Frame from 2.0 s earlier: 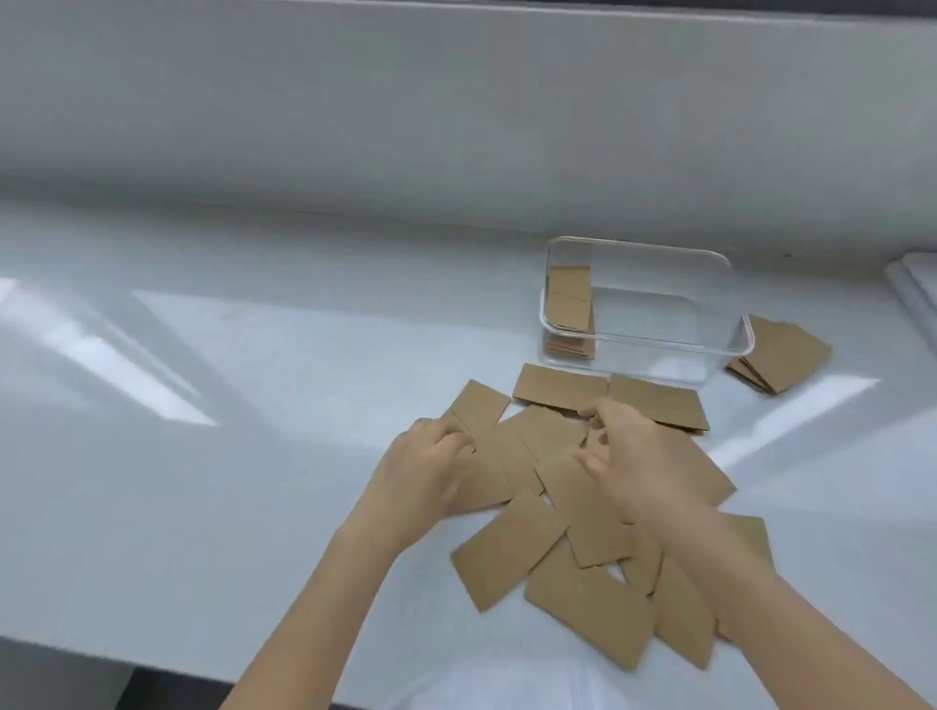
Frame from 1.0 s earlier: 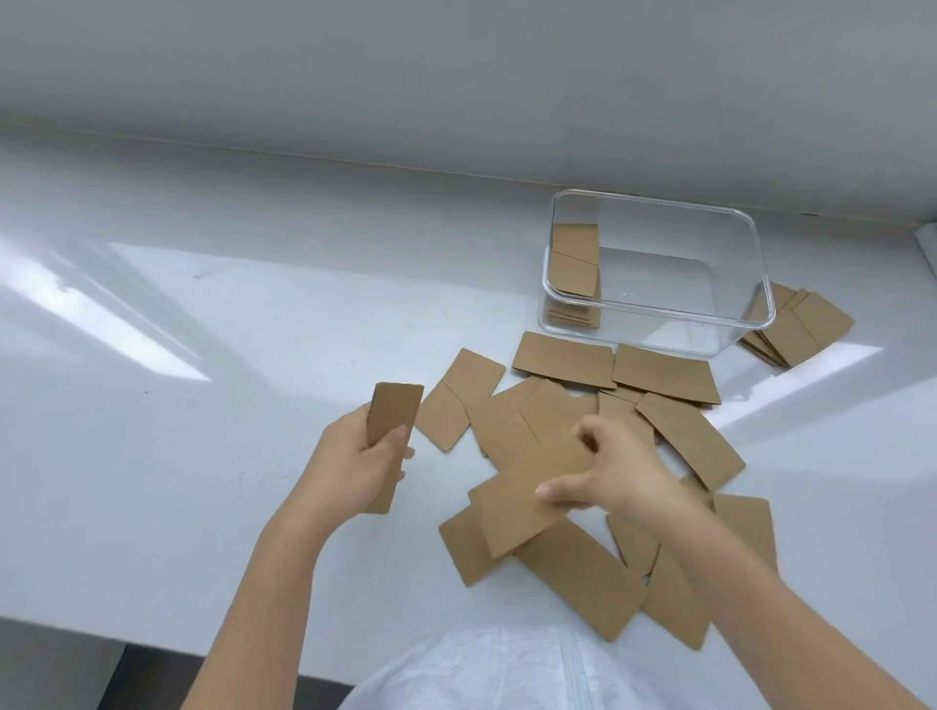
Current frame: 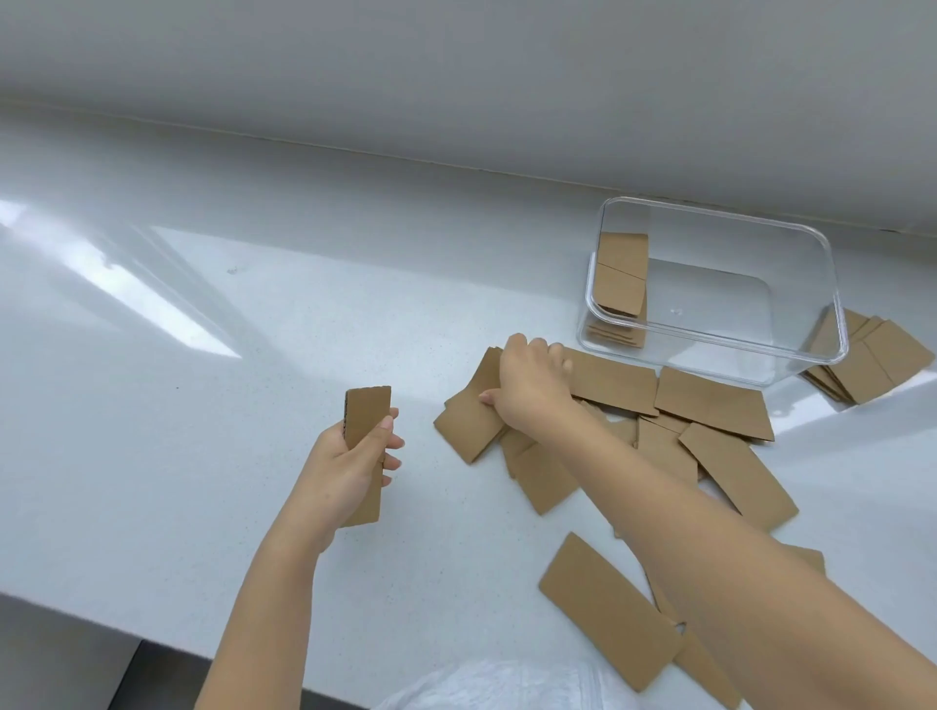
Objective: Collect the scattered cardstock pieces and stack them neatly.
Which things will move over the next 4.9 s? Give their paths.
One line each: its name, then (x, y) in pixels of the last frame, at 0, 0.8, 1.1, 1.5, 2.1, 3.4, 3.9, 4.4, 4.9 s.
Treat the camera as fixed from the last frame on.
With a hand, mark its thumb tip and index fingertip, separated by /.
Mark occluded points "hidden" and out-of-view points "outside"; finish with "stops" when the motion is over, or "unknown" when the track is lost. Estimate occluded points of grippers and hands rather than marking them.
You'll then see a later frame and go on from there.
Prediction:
stack of brown cardstock: (365, 454) (377, 459) (359, 458) (419, 485) (430, 495) (474, 494) (405, 486) (401, 490) (481, 528)
brown cardstock piece: (477, 408) (478, 402) (493, 320) (652, 619) (619, 595) hidden hidden hidden hidden
brown cardstock piece: (471, 417) (468, 411) (476, 340) hidden hidden hidden hidden hidden hidden
brown cardstock piece: (611, 610) (611, 610) (611, 610) (611, 610) (601, 628) hidden hidden hidden hidden
overlapping brown cardstock pieces: (545, 468) (545, 468) (545, 468) (545, 468) (545, 468) (545, 468) (538, 454) (550, 481) (522, 502)
left hand: (387, 411)/(400, 405) (400, 419)/(408, 410) (385, 416)/(393, 409) (450, 446)/(457, 441) (461, 456)/(465, 443) (510, 473)/(504, 408) (419, 440)/(426, 402) (414, 433)/(429, 406) (510, 466)/(548, 453)
right hand: (481, 387)/(509, 359) (478, 384)/(495, 344) (501, 321)/(530, 281) (634, 601)/(625, 576) (592, 571)/(563, 528) (515, 455)/(530, 413) (534, 444)/(592, 396) (571, 432)/(570, 450) (523, 444)/(545, 421)

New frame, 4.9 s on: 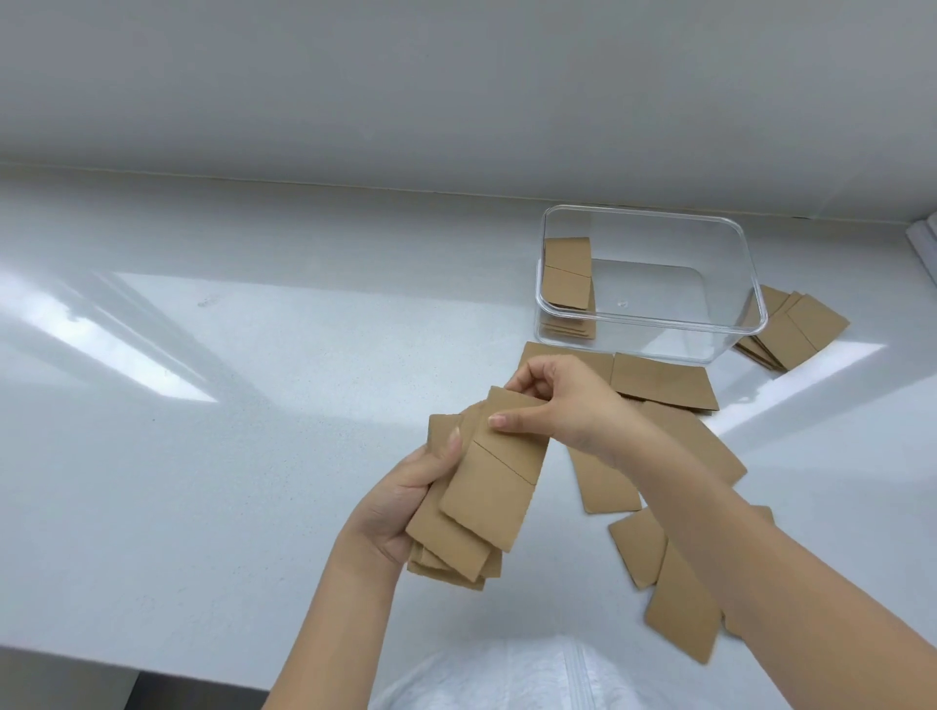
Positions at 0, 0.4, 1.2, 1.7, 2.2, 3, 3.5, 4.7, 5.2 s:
stack of brown cardstock: (451, 505) (456, 488) (459, 483) (483, 489) (456, 461) (460, 476) (478, 482) (502, 482) (471, 475)
overlapping brown cardstock pieces: (486, 476) (480, 470) (523, 479) hidden hidden hidden hidden hidden hidden
brown cardstock piece: (568, 357) (568, 357) (568, 357) (568, 357) (568, 357) (549, 369) (541, 362) hidden hidden
brown cardstock piece: (665, 382) (665, 382) (665, 382) (665, 382) (652, 376) (559, 361) (546, 360) hidden hidden
brown cardstock piece: (697, 445) (697, 445) (697, 445) (697, 445) (697, 445) (697, 445) (697, 445) (727, 417) (622, 405)
left hand: (470, 442)/(509, 434) (450, 432)/(474, 393) (416, 404)/(457, 407) (500, 463)/(517, 414) (466, 418)/(468, 387) (471, 430)/(477, 398) (492, 439)/(495, 402) (516, 436)/(513, 397) (475, 422)/(479, 397)
right hand: (486, 428)/(504, 405) (504, 419)/(489, 405) (515, 419)/(523, 414) (474, 420)/(490, 410) (637, 400)/(638, 352) (543, 394)/(541, 355) (584, 404)/(557, 382) (714, 409)/(734, 384) (619, 399)/(659, 382)

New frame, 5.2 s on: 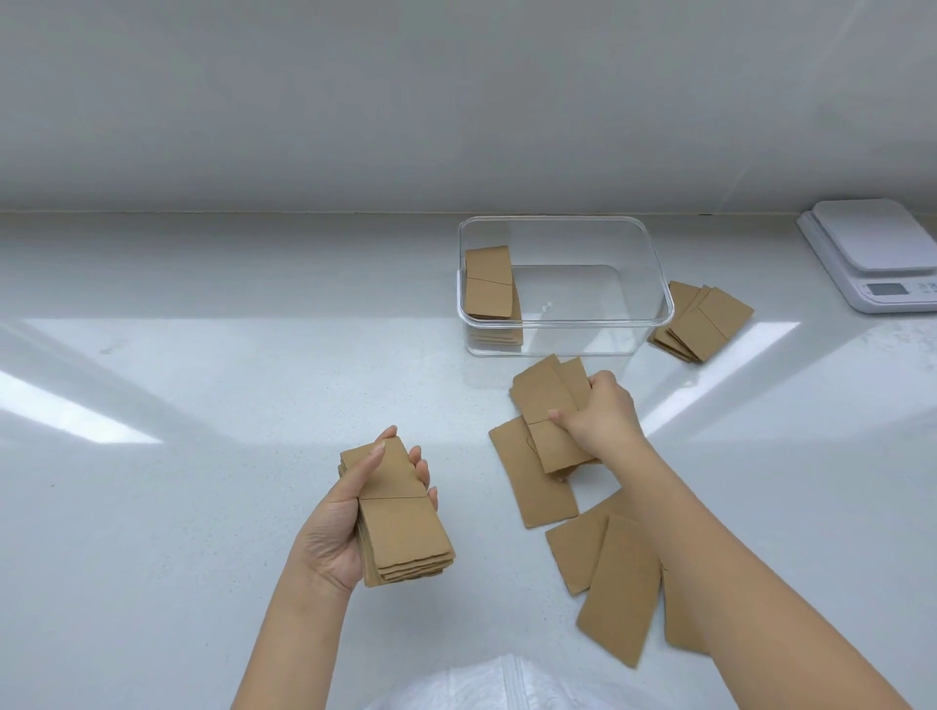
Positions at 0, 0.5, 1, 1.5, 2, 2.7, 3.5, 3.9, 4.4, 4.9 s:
stack of brown cardstock: (395, 508) (395, 502) (389, 510) (390, 514) (387, 512) (418, 494) (394, 494) (399, 501) (459, 533) (510, 569)
brown cardstock piece: (553, 413) (546, 412) (649, 389) (544, 424) (540, 407) hidden hidden hidden hidden hidden
brown cardstock piece: (556, 436) (552, 437) (643, 409) hidden hidden hidden hidden hidden hidden hidden
brown cardstock piece: (564, 456) (564, 456) (564, 456) (535, 464) (537, 449) hidden hidden hidden hidden hidden
brown cardstock piece: (531, 473) (531, 473) (531, 473) (531, 473) (531, 473) (531, 473) (509, 455) (529, 440) (716, 552) (701, 570)
brown cardstock piece: (684, 615) (684, 615) (684, 615) (684, 615) (684, 615) (684, 615) (684, 615) (684, 615) (684, 615) (766, 633)
left hand: (392, 454)/(403, 423) (385, 446)/(396, 417) (376, 459)/(389, 421) (382, 465)/(392, 426) (375, 461)/(389, 424) (427, 468)/(452, 444) (382, 452)/(419, 438) (380, 450)/(425, 429) (454, 488)/(482, 456) (514, 517)/(526, 493)
right hand: (548, 408)/(587, 387) (549, 408)/(581, 386) (642, 379)/(635, 380) (542, 408)/(566, 415) (535, 393)/(550, 389) (422, 455)/(430, 452) (506, 473)/(525, 425) (517, 428)/(533, 399) (704, 537)/(696, 517) (678, 549)/(713, 528)

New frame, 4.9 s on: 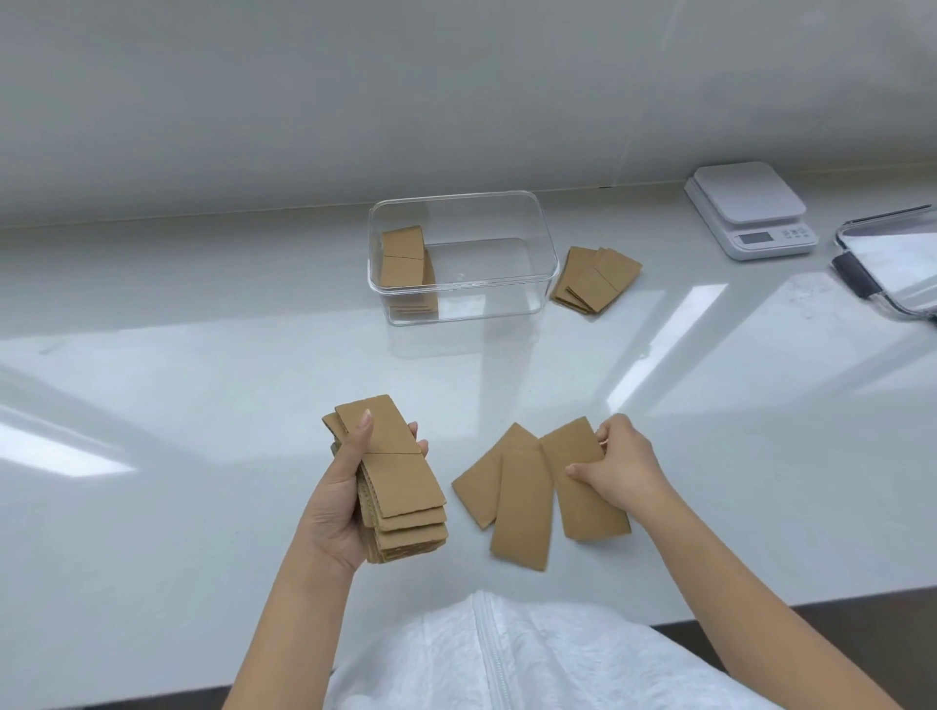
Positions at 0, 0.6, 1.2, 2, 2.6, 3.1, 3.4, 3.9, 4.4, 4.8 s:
stack of brown cardstock: (389, 474) (398, 467) (390, 461) (380, 466) (367, 462) (362, 460) (357, 461) (384, 441) (415, 427) (515, 395)
brown cardstock piece: (584, 477) (543, 500) (539, 432) (516, 453) (493, 472) (499, 463) (489, 445) (365, 402) hidden hidden
brown cardstock piece: (593, 495) (547, 503) hidden hidden hidden hidden hidden hidden hidden hidden
brown cardstock piece: (523, 508) (517, 518) (526, 466) (510, 476) (491, 499) (495, 492) (484, 474) hidden hidden hidden
brown cardstock piece: (488, 476) (488, 476) (488, 476) (540, 492) (533, 507) (537, 500) (528, 484) hidden hidden hidden
left hand: (376, 422)/(413, 420) (384, 409)/(416, 415) (378, 398)/(407, 406) (367, 406)/(400, 412) (353, 402)/(382, 404) (346, 403)/(380, 408) (343, 404)/(378, 406) (350, 389)/(420, 391) (419, 373)/(441, 374) (530, 350)/(476, 321)
right hand: (566, 464)/(594, 442) (519, 487)/(560, 469) (523, 417)/(527, 418) (503, 432)/(532, 429) (478, 454)/(501, 447) (491, 443)/(511, 424) (486, 423)/(503, 416) (410, 370)/(410, 364) (413, 376)/(388, 355) (516, 349)/(485, 327)

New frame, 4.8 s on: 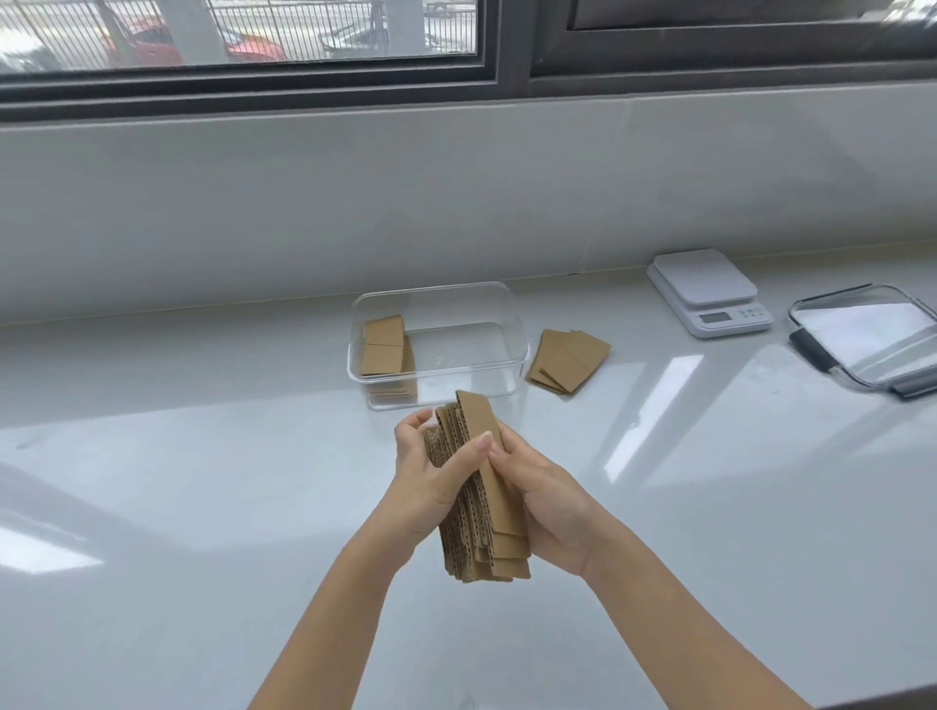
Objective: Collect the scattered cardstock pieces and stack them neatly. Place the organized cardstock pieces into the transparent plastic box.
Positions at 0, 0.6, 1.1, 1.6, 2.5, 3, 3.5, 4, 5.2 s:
stack of brown cardstock: (480, 486) (605, 385) (572, 342) (567, 354) (591, 416) (472, 464) (470, 498) (457, 461) (477, 468)
left hand: (490, 443)/(445, 411) (614, 359)/(606, 380) (572, 324)/(563, 342) (562, 333)/(533, 333) (582, 410)/(603, 385) (467, 481)/(409, 402) (459, 510)/(442, 473) (470, 484)/(462, 421) (508, 516)/(464, 419)
right hand: (479, 440)/(451, 418) (607, 348)/(608, 370) (574, 312)/(592, 322) (567, 327)/(587, 331) (573, 392)/(589, 388) (493, 503)/(478, 438) (474, 518)/(465, 477) (454, 519)/(448, 455) (468, 468)/(461, 462)

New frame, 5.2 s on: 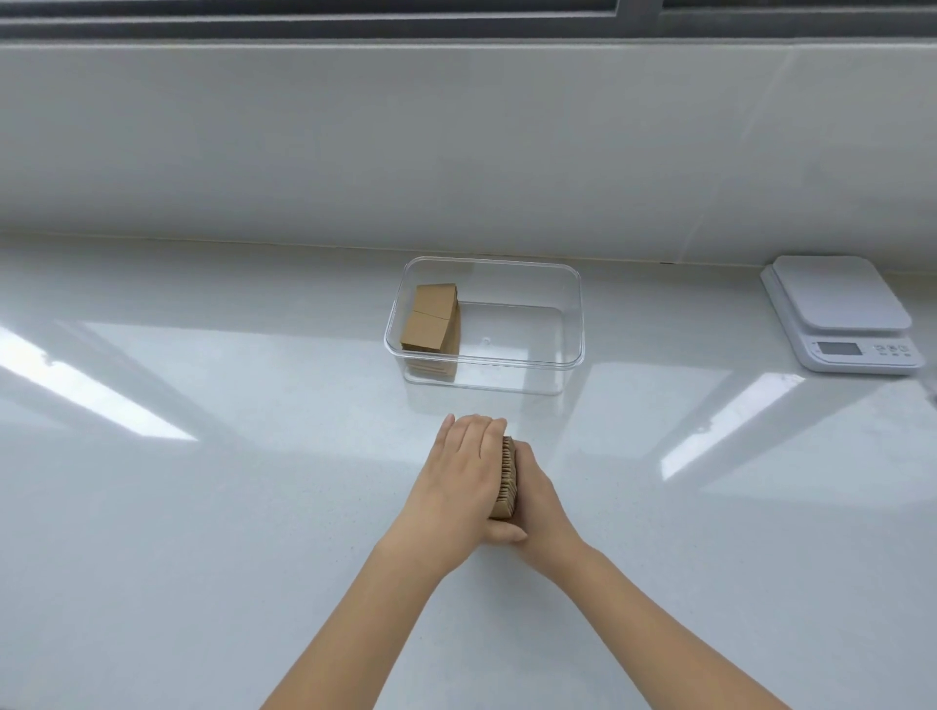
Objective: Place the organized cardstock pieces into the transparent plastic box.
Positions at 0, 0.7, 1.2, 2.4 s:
stack of brown cardstock: (498, 479) (488, 451) (481, 380) (545, 400)
left hand: (521, 539)/(495, 423) (503, 491)/(500, 384) (482, 380)/(477, 359) (553, 388)/(529, 391)
right hand: (489, 474)/(482, 469) (466, 510)/(483, 452) (466, 409)/(464, 380) (608, 372)/(597, 365)

